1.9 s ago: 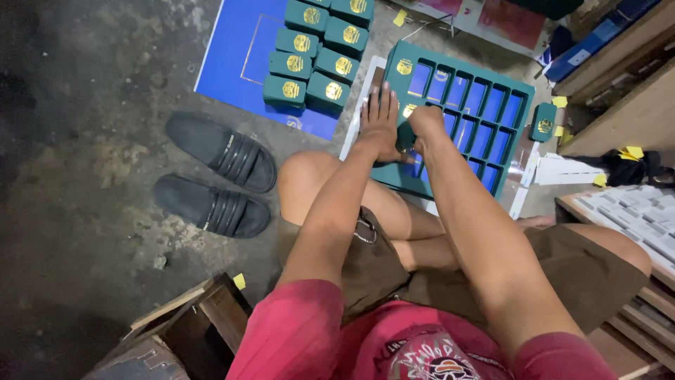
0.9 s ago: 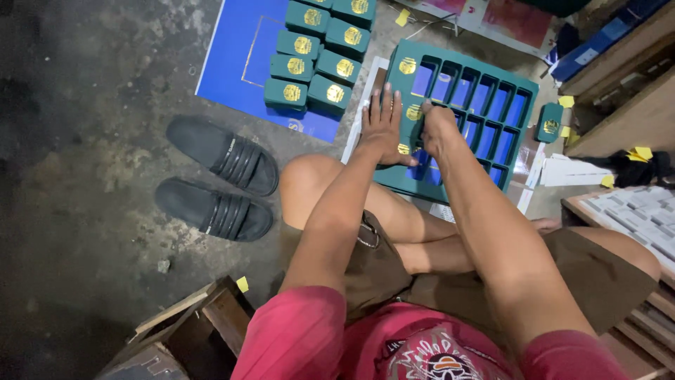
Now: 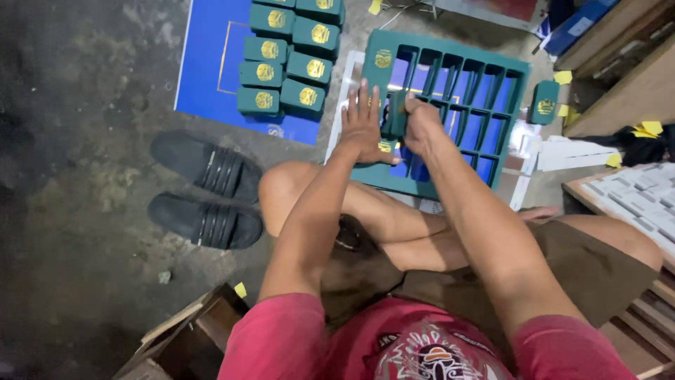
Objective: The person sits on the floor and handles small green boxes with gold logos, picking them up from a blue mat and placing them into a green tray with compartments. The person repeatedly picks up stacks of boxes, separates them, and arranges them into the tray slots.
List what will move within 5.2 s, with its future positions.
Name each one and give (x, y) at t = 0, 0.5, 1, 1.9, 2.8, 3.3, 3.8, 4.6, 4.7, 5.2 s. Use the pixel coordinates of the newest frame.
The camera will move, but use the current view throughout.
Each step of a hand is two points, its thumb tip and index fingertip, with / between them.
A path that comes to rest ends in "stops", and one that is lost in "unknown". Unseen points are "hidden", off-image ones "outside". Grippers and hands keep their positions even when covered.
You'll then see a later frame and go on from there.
stack of green cards with gold logo and QR code: (395, 115) (389, 112) (384, 118) (450, 221) (447, 255) (456, 269) (480, 277) (457, 267) (457, 266) (464, 276)
left hand: (399, 160)/(373, 87) (401, 113)/(381, 109) (385, 109)/(376, 107) (434, 193)/(424, 174) (449, 223)/(445, 236) (478, 242)/(468, 267) (488, 277)/(485, 269) (443, 230)/(440, 237) (447, 231)/(442, 242) (461, 250)/(459, 256)
right hand: (410, 93)/(403, 95) (405, 96)/(396, 99) (398, 93)/(404, 102) (459, 235)/(468, 217) (480, 253)/(471, 254) (489, 256)/(477, 263) (512, 258)/(466, 242) (476, 287)/(484, 265) (475, 284)/(480, 260) (480, 290)/(478, 265)

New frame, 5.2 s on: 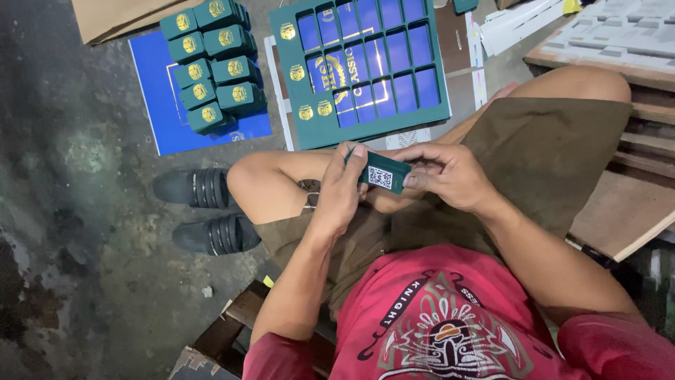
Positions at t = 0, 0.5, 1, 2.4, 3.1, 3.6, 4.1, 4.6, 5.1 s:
stack of green cards with gold logo and QR code: (381, 172) (379, 173) (378, 172) (378, 187) (379, 191) (378, 192) (377, 191) (377, 189) (385, 174)
left hand: (358, 148)/(372, 157) (364, 151)/(372, 151) (357, 147)/(370, 155) (365, 158)/(379, 163) (376, 155)/(384, 170) (378, 156)/(385, 170) (380, 151)/(382, 167) (378, 149)/(384, 165) (368, 152)/(369, 151)
right hand: (401, 179)/(392, 157) (409, 172)/(395, 163) (412, 169)/(399, 158) (421, 178)/(412, 176) (421, 182)/(413, 180) (418, 177)/(406, 177) (419, 172)/(407, 174) (422, 172)/(406, 172) (407, 178)/(389, 168)

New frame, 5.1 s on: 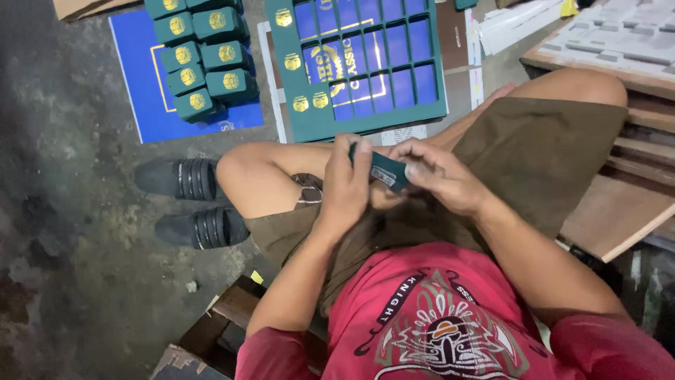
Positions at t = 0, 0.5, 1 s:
stack of green cards with gold logo and QR code: (383, 169) (367, 169) (325, 152)
left hand: (366, 146)/(367, 145) (348, 161)/(351, 149) (317, 153)/(314, 140)
right hand: (406, 174)/(387, 163) (383, 183)/(382, 160) (334, 172)/(320, 151)

